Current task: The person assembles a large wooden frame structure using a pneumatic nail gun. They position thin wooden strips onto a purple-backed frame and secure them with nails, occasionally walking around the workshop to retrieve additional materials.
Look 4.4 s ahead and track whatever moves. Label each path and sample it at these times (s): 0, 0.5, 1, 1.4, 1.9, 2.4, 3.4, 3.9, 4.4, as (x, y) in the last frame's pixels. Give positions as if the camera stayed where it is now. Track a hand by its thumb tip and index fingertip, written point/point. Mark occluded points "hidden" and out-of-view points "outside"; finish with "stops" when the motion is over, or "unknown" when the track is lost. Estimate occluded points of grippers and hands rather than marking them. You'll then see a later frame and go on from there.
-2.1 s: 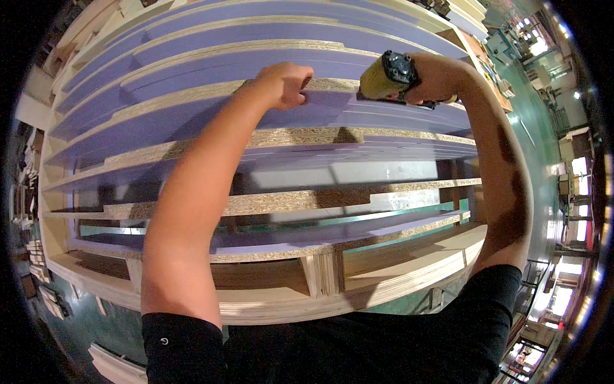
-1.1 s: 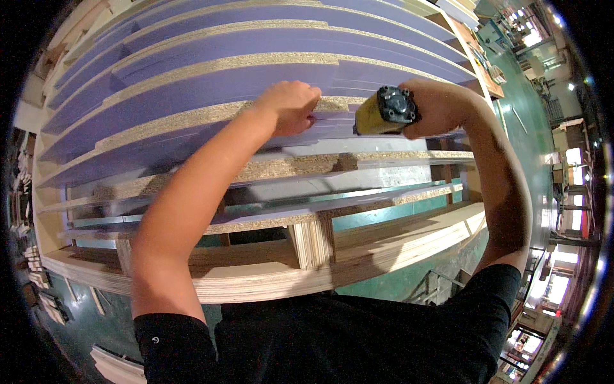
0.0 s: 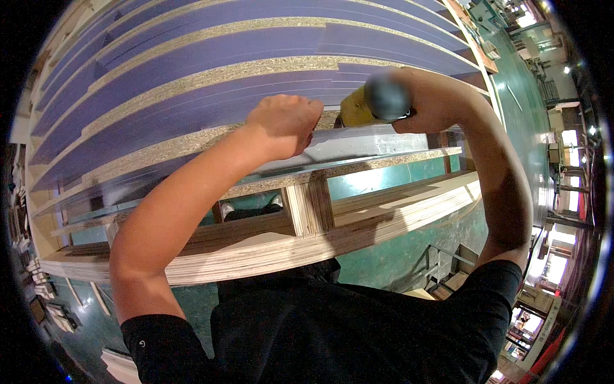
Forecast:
yellow and black pneumatic nail gun: (374, 103) (389, 130) (328, 278) (293, 297) (318, 291) (361, 330) (474, 253) (482, 235) (436, 256)
long pale air hose: hidden hidden (313, 322) (310, 314) (316, 325) (342, 369) (319, 345) (288, 336) hidden
left hand: (306, 133)/(307, 119) (304, 131)/(301, 114) (299, 116)/(328, 99) (284, 102)/(308, 86) (359, 315)/(374, 307) (361, 323)/(364, 321) (484, 246)/(485, 251) (486, 227)/(489, 224) (437, 249)/(440, 245)
right hand: (400, 124)/(380, 96) (415, 163)/(405, 132) (319, 291)/(329, 279) (286, 301)/(287, 301) (309, 301)/(325, 299) (358, 334)/(385, 329) (258, 361)/(259, 363) outside/(145, 383) unknown

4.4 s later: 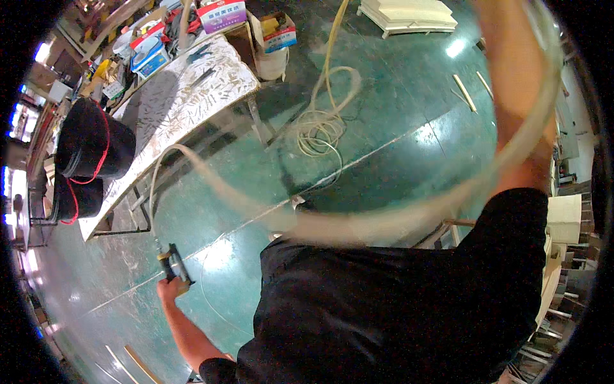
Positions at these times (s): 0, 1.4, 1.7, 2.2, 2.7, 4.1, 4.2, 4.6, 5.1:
yellow and black pneumatic nail gun: (174, 266) (235, 256) (196, 298) (132, 335) (133, 329) (226, 315) (229, 315) (261, 319) (268, 302)
left hand: (179, 277)/(175, 278) (244, 268)/(238, 263) (199, 312)/(193, 305) (148, 357)/(130, 334) (144, 350)/(135, 324) (217, 306)/(221, 307) (220, 307)/(225, 308) (256, 311)/(263, 307) (273, 301)/(274, 295)

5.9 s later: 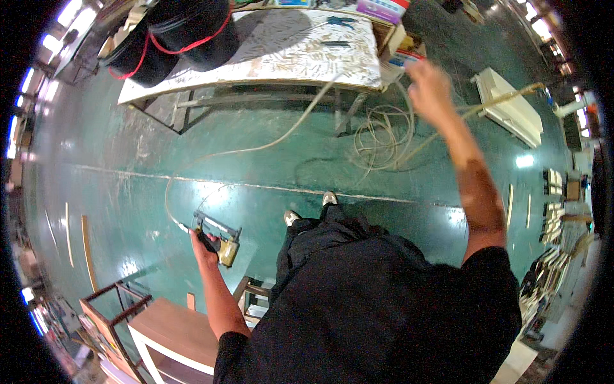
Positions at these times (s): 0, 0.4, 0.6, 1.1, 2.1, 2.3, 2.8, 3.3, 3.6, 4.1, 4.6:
yellow and black pneumatic nail gun: (220, 241) (228, 212) (244, 198) (239, 174) (282, 45) (272, 46) (281, 50) hidden hidden hidden hidden
long pale air hose: (384, 137) (357, 144) (352, 145) (362, 128) (370, 148) stops
left hand: (189, 231)/(202, 233) (202, 202)/(218, 201) (223, 183)/(233, 181) (237, 189)/(258, 172) (315, 227)/(315, 229) (325, 230)/(326, 229) (323, 192)/(319, 196) (336, 240)/(315, 264) (363, 284)/(362, 293) (438, 274)/(449, 272) (497, 210)/(488, 211)
right hand: (416, 89)/(408, 65) (315, 224)/(304, 201) (271, 228)/(258, 188) (247, 191)/(229, 165) (282, 63)/(280, 48) (271, 62)/(273, 57) (280, 118)/(266, 114) (317, 256)/(294, 267) (369, 258)/(363, 280) (430, 255)/(434, 265) (490, 205)/(501, 205)

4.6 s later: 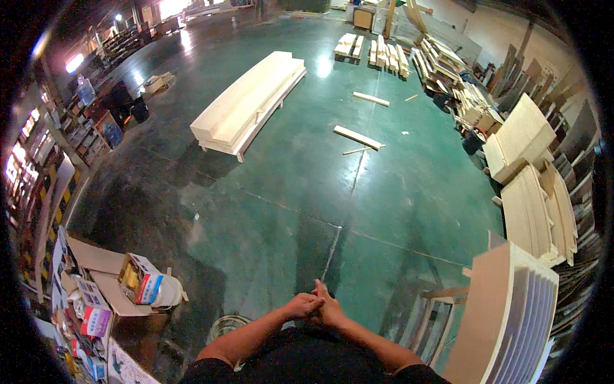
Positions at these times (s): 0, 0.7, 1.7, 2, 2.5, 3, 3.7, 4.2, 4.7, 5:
bundle of long thin plywood strips: (259, 102) (259, 102) (242, 121) (244, 123) (253, 123) (250, 114) (244, 101) (226, 122) (239, 121) (277, 101)
left hand: (322, 299)/(319, 310) (251, 150)/(250, 163) (215, 135)/(216, 137) (219, 135)/(219, 140) (227, 134)/(221, 137) (225, 136)/(226, 139) (237, 106)/(240, 116) (239, 91)/(247, 98) (242, 83)/(252, 89) (252, 57)/(273, 61)
right hand: (310, 311)/(319, 280) (241, 156)/(240, 146) (217, 137)/(221, 144) (221, 137)/(222, 142) (231, 132)/(233, 138) (226, 136)/(232, 142) (210, 138)/(222, 147) (159, 145)/(178, 159) (173, 199)/(195, 202) (221, 137)/(253, 134)

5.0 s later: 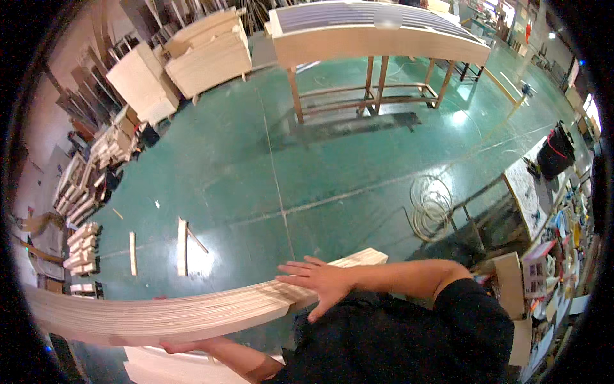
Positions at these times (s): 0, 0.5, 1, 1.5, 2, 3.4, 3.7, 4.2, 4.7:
bundle of long thin plywood strips: (197, 317) (277, 71) (366, 7) (413, 2) (413, 9) (452, 40) (455, 39) (449, 34) outside
left hand: (160, 345)/(150, 311) (235, 84)/(224, 65) outside (380, 7)/(369, 12) (397, 21)/(389, 23) (404, 39)/(400, 43) (415, 35)/(409, 37) (404, 41)/(400, 48) (411, 9)/(405, 12)
right hand: (315, 314)/(282, 273) (325, 151)/(316, 110) (402, 54)/(401, 34) (462, 54)/(453, 38) (459, 39)/(449, 28) (464, 41)/(454, 32) (466, 45)/(456, 36) (463, 39)/(459, 35) (467, 30)/(464, 21)

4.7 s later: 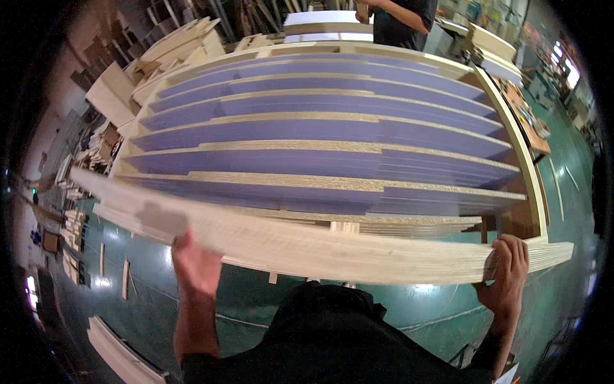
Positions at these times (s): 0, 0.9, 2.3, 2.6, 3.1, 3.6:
bundle of long thin plywood strips: (312, 252) (309, 95) (372, 58) (439, 103) hidden hidden
left hand: (185, 230)/(197, 211) (287, 78)/(290, 83) (296, 298)/(297, 295) (294, 294)/(293, 289) (293, 293)/(296, 292) (277, 334)/(274, 332)
right hand: (479, 271)/(497, 244) (454, 186)/(472, 169) (446, 110)/(441, 86) (388, 348)/(387, 326) outside outside

